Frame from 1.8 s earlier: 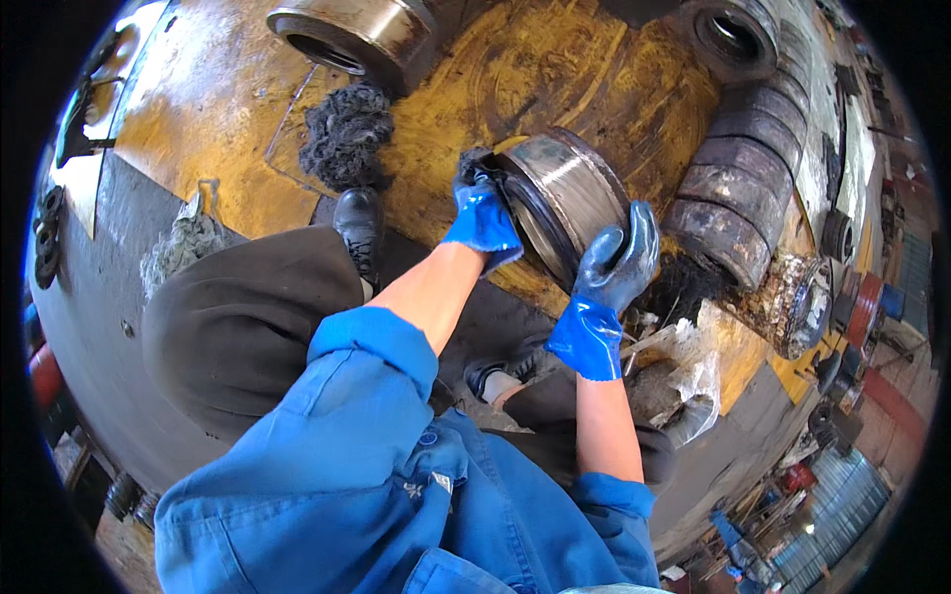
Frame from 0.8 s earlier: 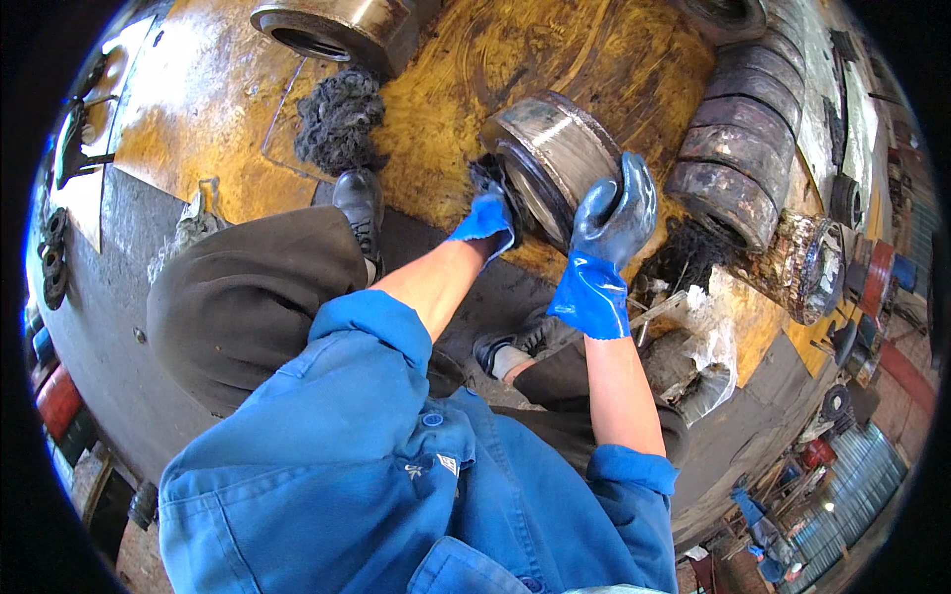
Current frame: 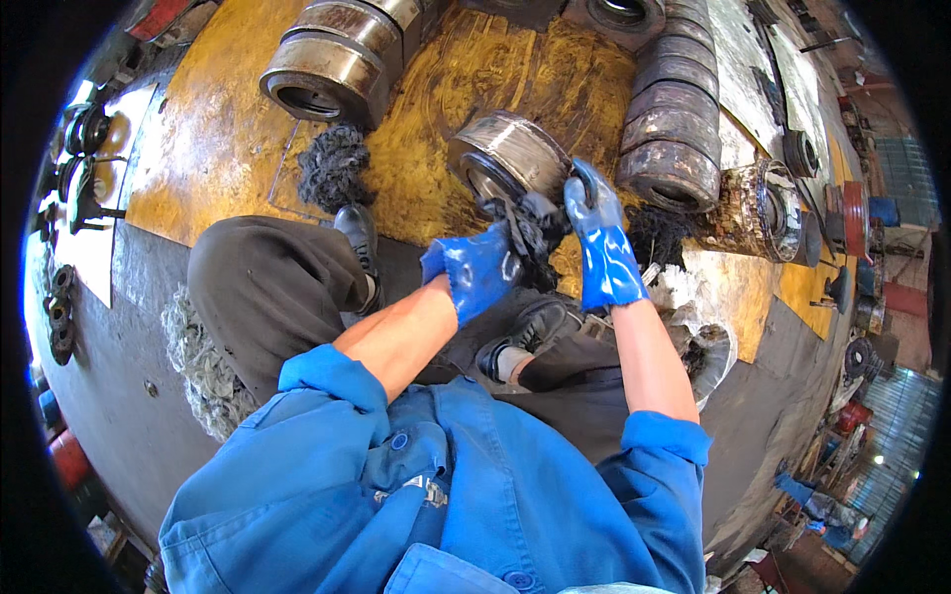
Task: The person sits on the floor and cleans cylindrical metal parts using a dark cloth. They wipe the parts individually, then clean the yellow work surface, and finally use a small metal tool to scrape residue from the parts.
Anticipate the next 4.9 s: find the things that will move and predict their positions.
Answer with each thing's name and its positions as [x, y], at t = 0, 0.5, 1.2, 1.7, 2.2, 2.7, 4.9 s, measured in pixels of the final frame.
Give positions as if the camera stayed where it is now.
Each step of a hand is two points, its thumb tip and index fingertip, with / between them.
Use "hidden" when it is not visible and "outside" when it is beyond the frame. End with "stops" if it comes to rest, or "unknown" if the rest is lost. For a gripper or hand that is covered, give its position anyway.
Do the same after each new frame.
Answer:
cylindrical steel bearing housing: [510, 163] [519, 175] [510, 182] [521, 166] [532, 171] [544, 178] [502, 163]
small dark oily rag: [535, 235] [433, 127] [462, 207] [536, 252] [603, 218] [618, 197] [471, 86]
left hand: [539, 209]/[565, 205] [470, 136]/[468, 118] [477, 206]/[489, 200] [541, 243]/[558, 241] [574, 234]/[585, 217] [535, 114]/[543, 90] [484, 108]/[476, 83]
right hand: [571, 182]/[577, 163] [581, 199]/[589, 184] [570, 182]/[582, 170] [584, 169]/[574, 168] [598, 159]/[613, 140] [567, 188]/[578, 178] [531, 139]/[542, 121]

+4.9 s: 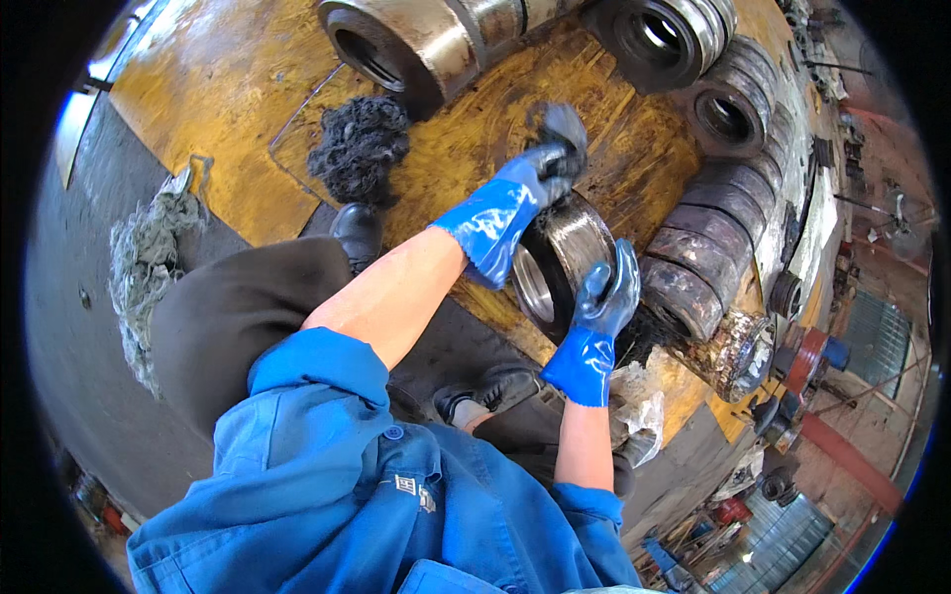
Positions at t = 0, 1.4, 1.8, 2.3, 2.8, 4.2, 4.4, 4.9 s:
cylindrical steel bearing housing: [562, 264] [559, 257] [562, 251] [556, 246] [540, 238] [585, 312] stops
small dark oily rag: [562, 141] [326, 51] [279, 138] stops
fluffy dark grey rag wad: [360, 147] [360, 147] [360, 147] [371, 158] [503, 190] [529, 296] [523, 301] [577, 303]
left hand: [563, 175]/[569, 141] [340, 50]/[367, 20] [323, 139]/[322, 84] [381, 129]/[401, 109] [522, 178]/[533, 174] [524, 328]/[526, 318] [517, 330]/[518, 321] [562, 341]/[562, 332]

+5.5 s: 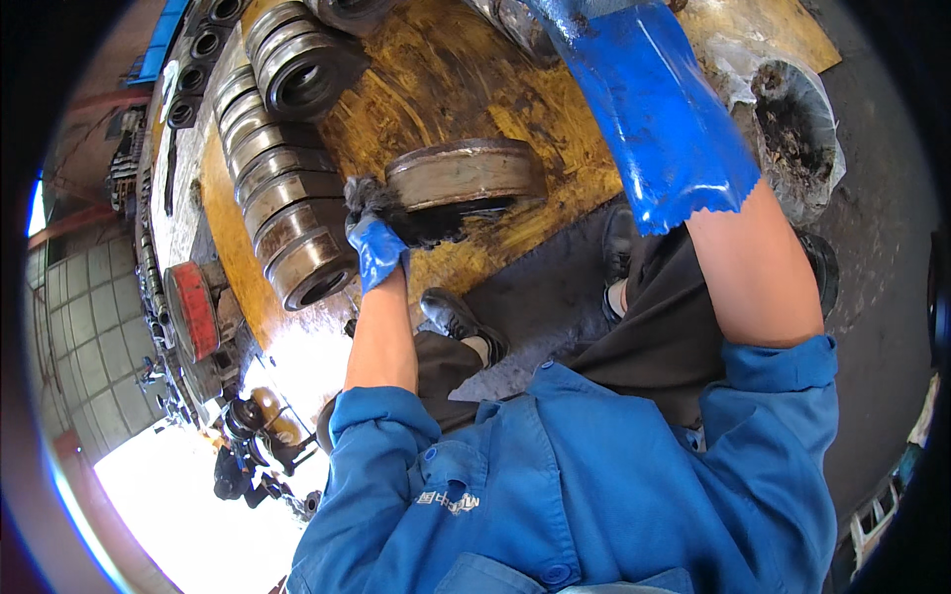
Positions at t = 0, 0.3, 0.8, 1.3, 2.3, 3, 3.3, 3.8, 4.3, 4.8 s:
fluffy dark grey rag wad: [389, 211] [434, 236] [505, 233] [493, 216] [439, 142] [476, 137] [425, 156] [422, 208] [403, 157] [424, 136]
left hand: [367, 188]/[363, 179] [439, 225]/[433, 217] [519, 211]/[513, 205] [488, 242]/[484, 229] [418, 150]/[417, 130] [419, 133]/[435, 116] [357, 139]/[380, 116] [373, 174]/[391, 157] [345, 164]/[348, 141] [353, 142]/[363, 125]

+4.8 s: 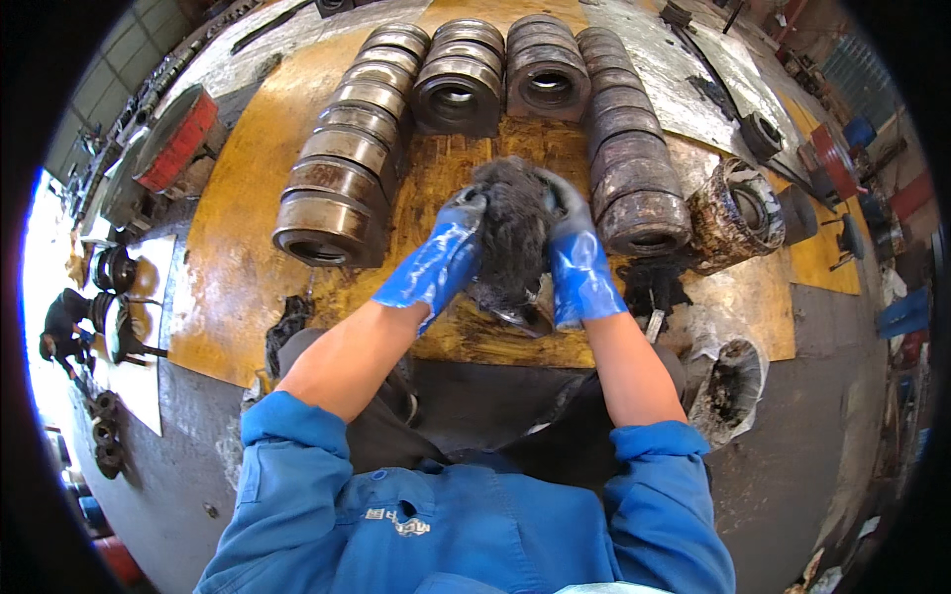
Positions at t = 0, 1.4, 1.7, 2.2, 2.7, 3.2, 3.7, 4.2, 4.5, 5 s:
cylindrical steel bearing housing: [513, 301] [513, 301] [513, 301] [513, 301] [513, 301] [500, 298] [494, 292] [462, 141] [451, 115] [451, 115]
fluffy dark grey rag wad: [510, 230] [529, 247] [435, 222] [320, 303] [320, 303] [320, 303] [320, 303] hidden hidden hidden
left hand: [493, 193]/[502, 189] [501, 221]/[514, 213] [411, 196]/[417, 181] [306, 261]/[306, 252] [433, 304]/[414, 291] [474, 313]/[480, 315] [466, 305]/[470, 305] [430, 177]/[432, 171] [436, 147]/[441, 146] [440, 154]/[442, 149]
right hand: [562, 177]/[548, 166] [537, 183]/[509, 175] [532, 204]/[525, 192] [543, 255]/[547, 253] [525, 337]/[534, 326] [533, 345]/[546, 340] [528, 312]/[539, 309] [492, 190]/[500, 184] [491, 154]/[500, 153] [652, 162]/[664, 154]

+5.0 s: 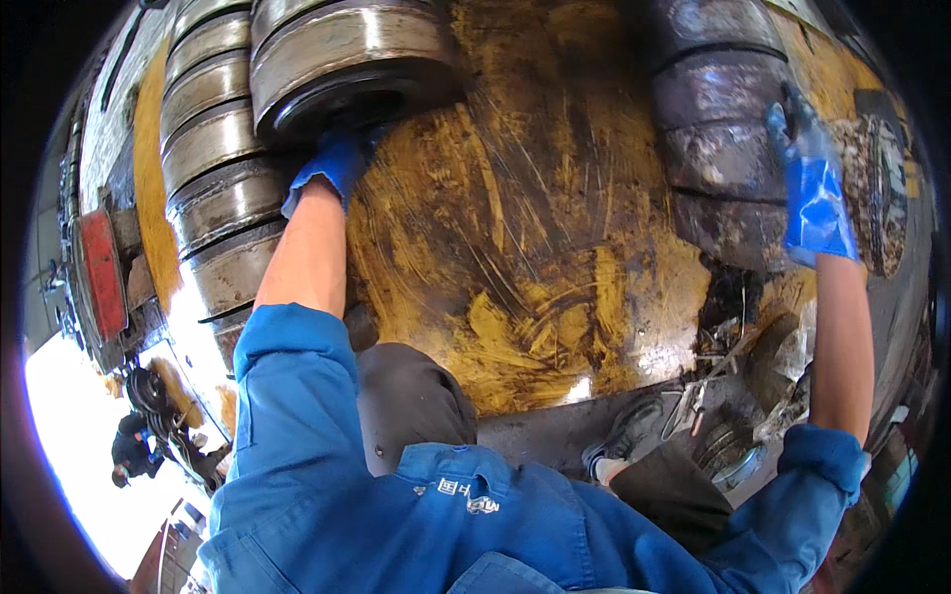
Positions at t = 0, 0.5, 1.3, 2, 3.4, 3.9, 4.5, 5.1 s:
cylindrical steel bearing housing: [354, 74] [375, 69] stops
black grease-soaked stringy rag: [731, 294] [731, 294] [731, 294] [731, 294] [599, 270] [515, 166] [504, 279] [559, 149]
flat metal scraper strip: hidden hidden [719, 355] [720, 404] stops
thin metal rod tool: hidden hidden [733, 300] [722, 318] hidden hidden hidden hidden
left hand: [375, 125]/[375, 109] [363, 117]/[376, 107] [341, 11]/outside [342, 8]/outside [320, 27]/[308, 1] [336, 28]/[325, 3] [337, 27]/[325, 2] [333, 33]/[320, 7]
right hand: [774, 100]/[789, 80] [745, 98]/[765, 81] [731, 331]/[746, 328] [703, 344]/[734, 341] [608, 280]/[630, 251] [510, 168]/[503, 141] [499, 281]/[531, 243] [578, 107]/[597, 85]

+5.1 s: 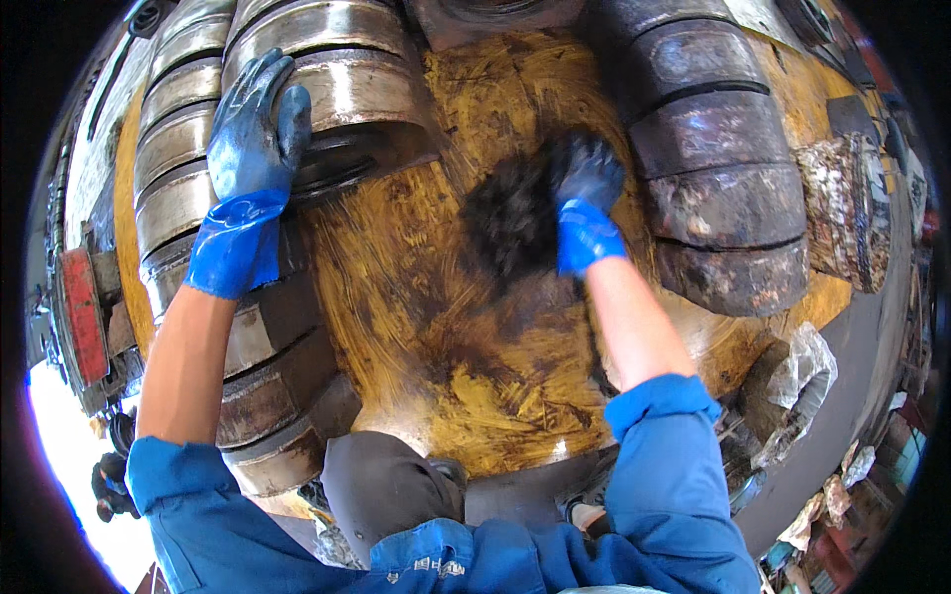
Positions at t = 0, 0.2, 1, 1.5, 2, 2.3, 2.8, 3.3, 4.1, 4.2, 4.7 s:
black grease-soaked stringy rag: [532, 205] [505, 164] [443, 381] [366, 325] [386, 242] [388, 353] [514, 178] [407, 362] [509, 337] [522, 383] [545, 191]
left hand: [294, 98]/[280, 69] [294, 100]/[281, 70] [291, 114]/[275, 87] [274, 123]/[259, 97] [286, 104]/[277, 81] [286, 107]/[277, 83] [299, 86]/[287, 59] [288, 84]/[278, 61] [282, 88]/[274, 62] [281, 90]/[272, 63] [284, 97]/[274, 72]
right hand: [548, 159]/[566, 135] [484, 135]/[502, 105] [416, 371]/[399, 352] [334, 326]/[321, 309] [376, 240]/[372, 220] [391, 355]/[371, 343] [534, 138]/[544, 123] [385, 359]/[381, 358] [469, 344]/[467, 316] [483, 392]/[478, 368] [540, 165]/[539, 142]

